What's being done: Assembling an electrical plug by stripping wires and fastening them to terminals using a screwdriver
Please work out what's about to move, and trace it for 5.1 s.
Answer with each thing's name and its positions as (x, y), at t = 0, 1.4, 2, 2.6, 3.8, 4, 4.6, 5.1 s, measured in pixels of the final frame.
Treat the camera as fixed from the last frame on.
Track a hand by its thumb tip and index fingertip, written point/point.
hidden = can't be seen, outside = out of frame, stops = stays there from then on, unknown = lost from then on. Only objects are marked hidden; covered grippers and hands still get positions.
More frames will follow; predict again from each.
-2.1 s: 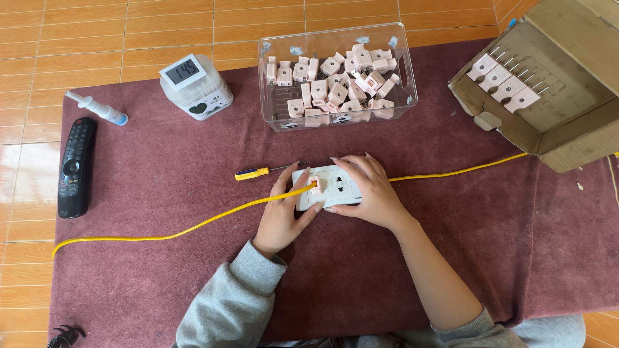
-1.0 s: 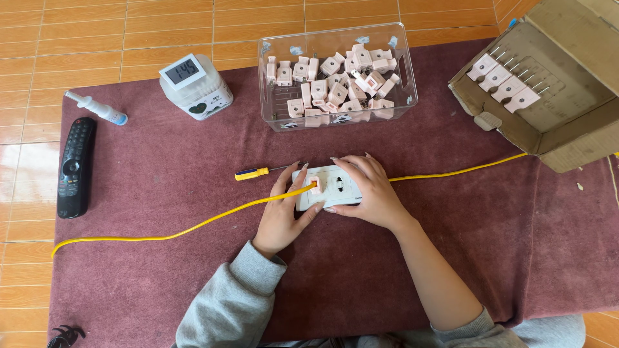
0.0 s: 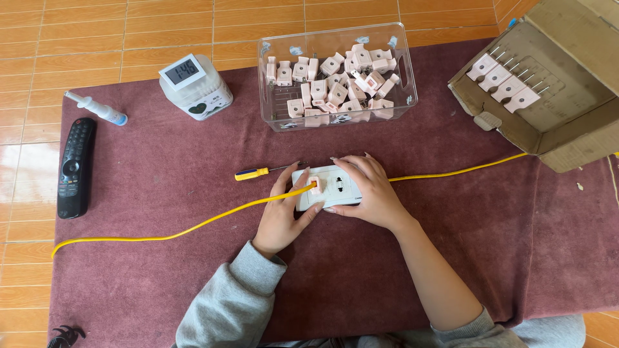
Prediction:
right hand: (331, 212)/(333, 162) (331, 211)/(333, 162) (331, 212)/(332, 161) (331, 212)/(333, 161) (332, 211)/(333, 162) (331, 212)/(333, 161) (330, 211)/(332, 161) (320, 213)/(323, 171)

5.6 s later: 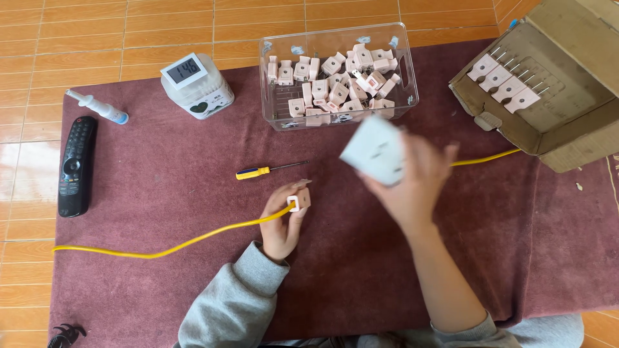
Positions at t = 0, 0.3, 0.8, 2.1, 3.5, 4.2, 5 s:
white socket box: (379, 152) (444, 138) (447, 148) stops
pink plug housing: (299, 201) (318, 205) (329, 201) (424, 146) (351, 178) stops
long yellow cable: (176, 248) (189, 235) (193, 235) (228, 212) (204, 229) stops
yellow-handled screwdriver: (264, 171) (264, 171) (264, 171) (268, 170) (304, 197) (300, 199) (298, 193)
left hand: (307, 206)/(299, 187) (327, 210)/(324, 187) (332, 209)/(329, 183) (265, 191)/(270, 165) (302, 201)/(310, 195) (293, 194)/(299, 194) (295, 192)/(301, 190)
right hand: (363, 172)/(400, 133) (415, 146)/(466, 125) (348, 183)/(347, 198) (442, 141)/(425, 139) (356, 175)/(348, 160) (344, 184)/(347, 166) (343, 183)/(345, 165)

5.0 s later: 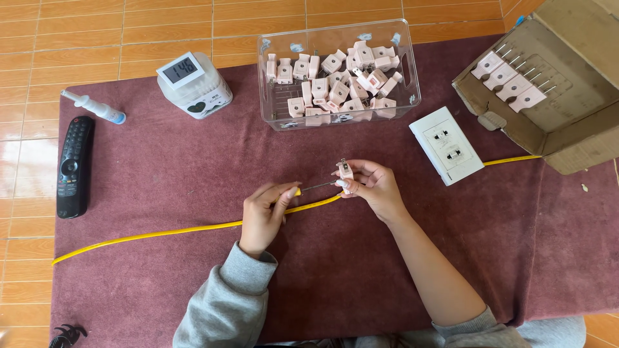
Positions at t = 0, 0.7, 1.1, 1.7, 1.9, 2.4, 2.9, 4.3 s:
yellow-handled screwdriver: (296, 192) (297, 193) (297, 196) (295, 192) (295, 197) (295, 197) (295, 200) (314, 226)
left hand: (292, 191)/(299, 189) (301, 199)/(299, 180) (299, 195)/(299, 186) (301, 196)/(300, 181) (292, 191)/(297, 191) (289, 190)/(295, 192) (291, 191)/(296, 198) (315, 219)/(323, 212)
right hand: (341, 181)/(343, 163) (343, 180)/(344, 163) (342, 180)/(343, 163) (342, 180)/(344, 164) (339, 183)/(342, 166) (340, 182)/(345, 166) (340, 183)/(352, 166) (365, 160)/(346, 155)

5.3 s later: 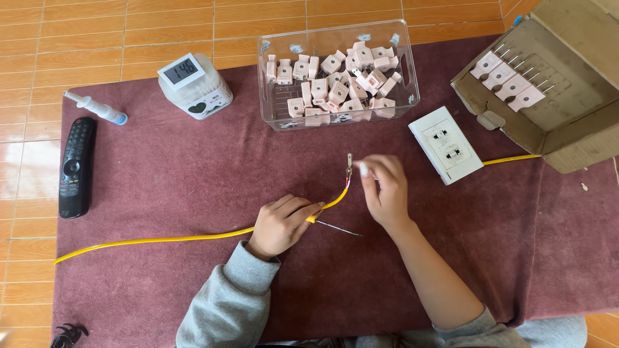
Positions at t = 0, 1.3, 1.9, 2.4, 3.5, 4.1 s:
yellow-handled screwdriver: (311, 219) (306, 211) (294, 199) stops
left hand: (313, 214)/(321, 206) (307, 207)/(312, 197) (300, 203)/(299, 190) (300, 202)/(303, 193) (292, 198)/(296, 193) (299, 199)/(299, 189)
right hand: (363, 166)/(356, 165) (352, 173)/(358, 165) (355, 170)/(354, 166) (351, 178)/(350, 173) (345, 182)/(345, 178) (347, 177)/(348, 173)

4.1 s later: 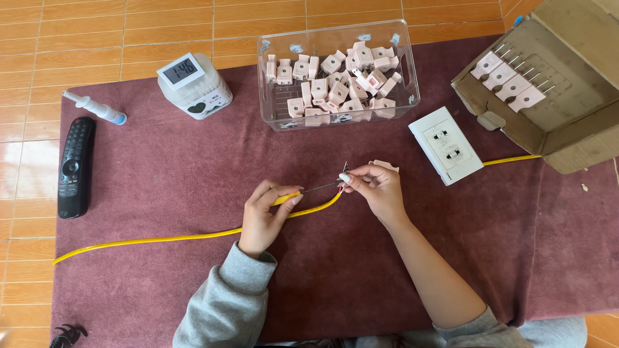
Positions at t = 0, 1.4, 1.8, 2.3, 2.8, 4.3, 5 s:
yellow-handled screwdriver: (294, 195) (306, 218) (305, 220) (354, 248) (368, 265) (365, 261) (308, 212)
left hand: (299, 198)/(299, 189) (310, 212)/(306, 212) (310, 211)/(307, 211) (354, 235)/(360, 225) (369, 257)/(385, 241) (365, 260)/(381, 244) (326, 217)/(326, 193)
right hand: (348, 177)/(348, 173) (349, 171)/(351, 166) (350, 174)/(343, 166) (344, 169)/(338, 166) (331, 158)/(325, 153) (330, 157)/(324, 151) (335, 161)/(330, 151)

